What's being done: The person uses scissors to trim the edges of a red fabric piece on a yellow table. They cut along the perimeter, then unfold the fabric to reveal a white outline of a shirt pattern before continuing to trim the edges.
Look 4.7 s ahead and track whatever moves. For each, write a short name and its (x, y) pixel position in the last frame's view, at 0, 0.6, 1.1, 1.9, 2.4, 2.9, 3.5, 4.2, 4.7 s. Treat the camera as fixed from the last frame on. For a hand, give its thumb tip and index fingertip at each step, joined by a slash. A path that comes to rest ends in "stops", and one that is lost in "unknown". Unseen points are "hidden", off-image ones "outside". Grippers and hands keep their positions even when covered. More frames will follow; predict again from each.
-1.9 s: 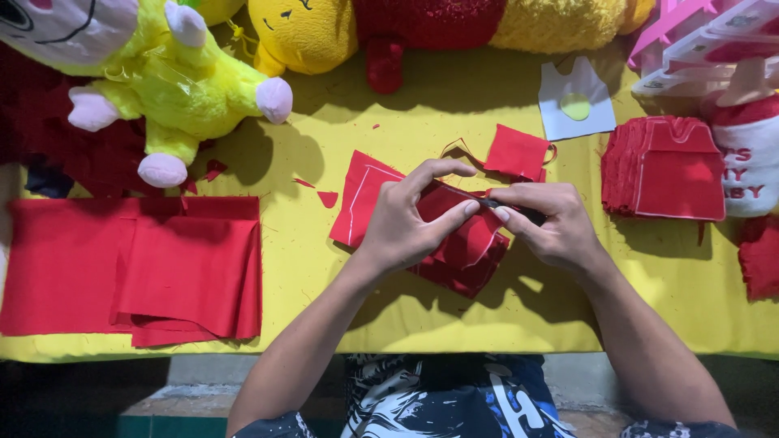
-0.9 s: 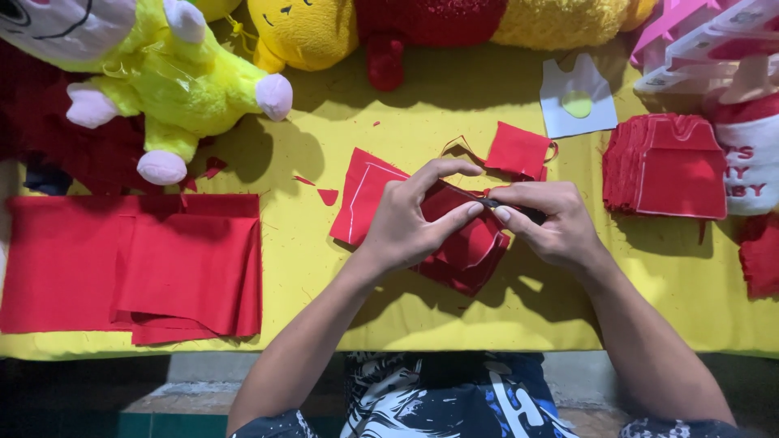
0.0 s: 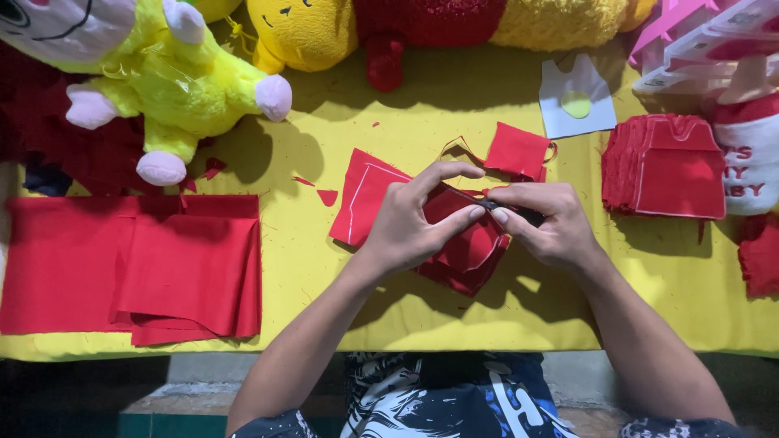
small black thread-snip scissors: (505, 208) (505, 209) (503, 209) (503, 211) (506, 204) (512, 193) (504, 203) stops
left hand: (483, 209)/(485, 168) (482, 211)/(484, 169) (482, 211)/(484, 169) (483, 215)/(485, 170) (481, 211)/(474, 189) (466, 200)/(472, 190) (465, 188)/(468, 182) (465, 196)/(471, 187) (471, 196)/(469, 199)
right hand: (499, 209)/(486, 199) (497, 208)/(484, 199) (497, 207)/(483, 199) (493, 211)/(479, 200) (499, 204)/(484, 195) (507, 196)/(494, 176) (494, 212)/(491, 187) stops

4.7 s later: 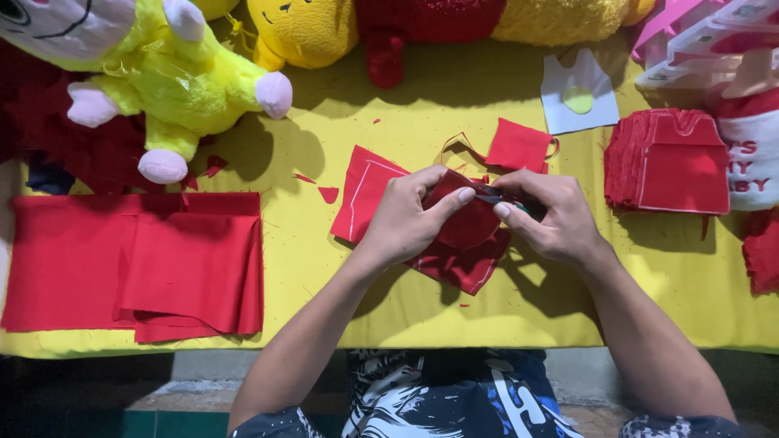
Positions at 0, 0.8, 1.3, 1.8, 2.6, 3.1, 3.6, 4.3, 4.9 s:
left hand: (472, 193)/(469, 196) (476, 189)/(479, 198) (474, 195)/(483, 195) (474, 190)/(479, 190) (479, 196)/(478, 201) (482, 196)/(478, 202) (480, 196)/(480, 201) (481, 200)/(483, 199) (480, 200)/(487, 200)

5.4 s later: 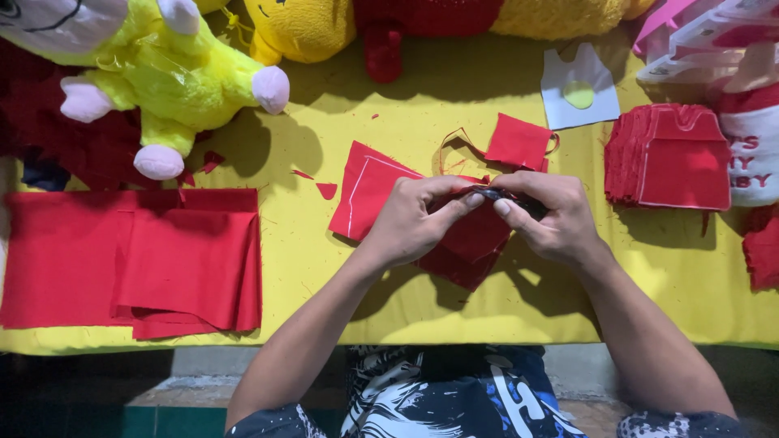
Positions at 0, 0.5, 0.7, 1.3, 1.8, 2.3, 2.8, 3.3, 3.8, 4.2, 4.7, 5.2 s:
small black thread-snip scissors: (505, 197) (506, 197) (505, 198) (505, 200) (505, 202) (507, 200) (505, 201) (504, 202) (504, 204) (504, 203) (529, 173) (516, 190)
left hand: (481, 200)/(487, 201) (477, 196)/(482, 207) (479, 198)/(481, 215) (477, 205)/(477, 221) (481, 210)/(481, 227) (477, 204)/(477, 219) (476, 207)/(479, 220) (477, 209)/(479, 225) (478, 209)/(475, 229) (484, 212)/(474, 233) (479, 191)/(486, 215) (476, 198)/(494, 196)
right hand: (499, 202)/(485, 185) (498, 199)/(484, 185) (498, 200)/(484, 184) (497, 202)/(482, 187) (498, 204)/(482, 189) (501, 203)/(486, 184) (498, 204)/(482, 188) (495, 204)/(481, 189) (493, 206)/(478, 190) (494, 204)/(479, 188) (522, 172)/(510, 157) (505, 196)/(497, 172)

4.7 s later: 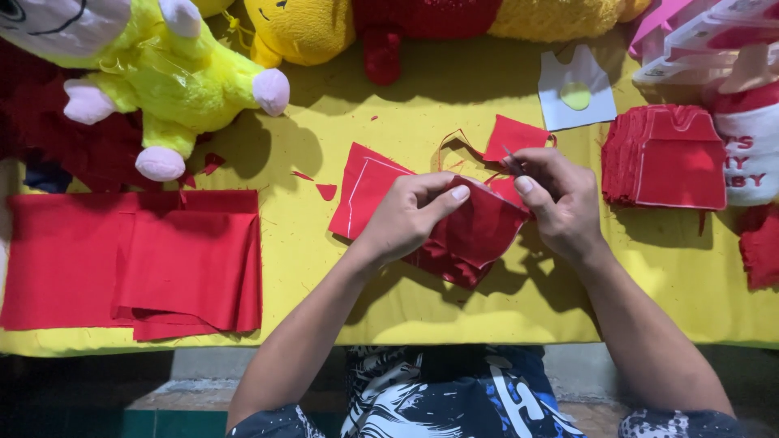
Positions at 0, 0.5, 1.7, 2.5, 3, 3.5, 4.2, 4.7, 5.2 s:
small red shirt-shaped fabric piece: (478, 221) (474, 222) (471, 224) (472, 224) (464, 203) (464, 195) (469, 167) (463, 174) (475, 185)
small black thread-snip scissors: (527, 173) (515, 189) (503, 196) (511, 191) (531, 160) (513, 183) hidden hidden hidden
left hand: (478, 189)/(485, 213) (475, 197)/(493, 195) (476, 193)/(486, 188) (475, 191)/(485, 185) (452, 165)/(460, 146) (431, 155)/(445, 154) (433, 158)/(433, 141) (468, 170)/(462, 162) (469, 183)/(457, 171)
right hand: (521, 171)/(509, 156) (503, 195)/(495, 171) (491, 198)/(483, 180) (498, 195)/(493, 176) (520, 163)/(524, 143) (499, 189)/(506, 165) (514, 181)/(512, 173) (498, 195)/(490, 179) (503, 184)/(508, 171)

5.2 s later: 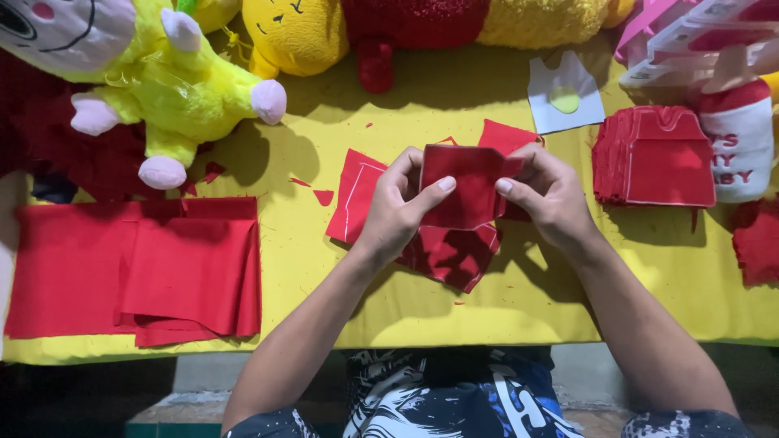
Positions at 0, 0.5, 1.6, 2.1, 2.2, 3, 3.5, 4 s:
small red shirt-shaped fabric piece: (464, 186) (469, 229) (640, 191) (683, 140) (677, 141) stops
left hand: (457, 183)/(445, 173) (478, 214)/(474, 199) (605, 174)/(622, 162) (647, 136)/(676, 118) (645, 137)/(674, 113) (636, 152)/(645, 117) (644, 153)/(649, 126) (642, 164)/(655, 130)
right hand: (491, 184)/(496, 172) (488, 203)/(479, 176) (653, 191)/(658, 152) (702, 140)/(710, 103) (696, 141)/(706, 105) (690, 137)/(706, 117) (689, 149)/(694, 126) (689, 161)/(693, 140)

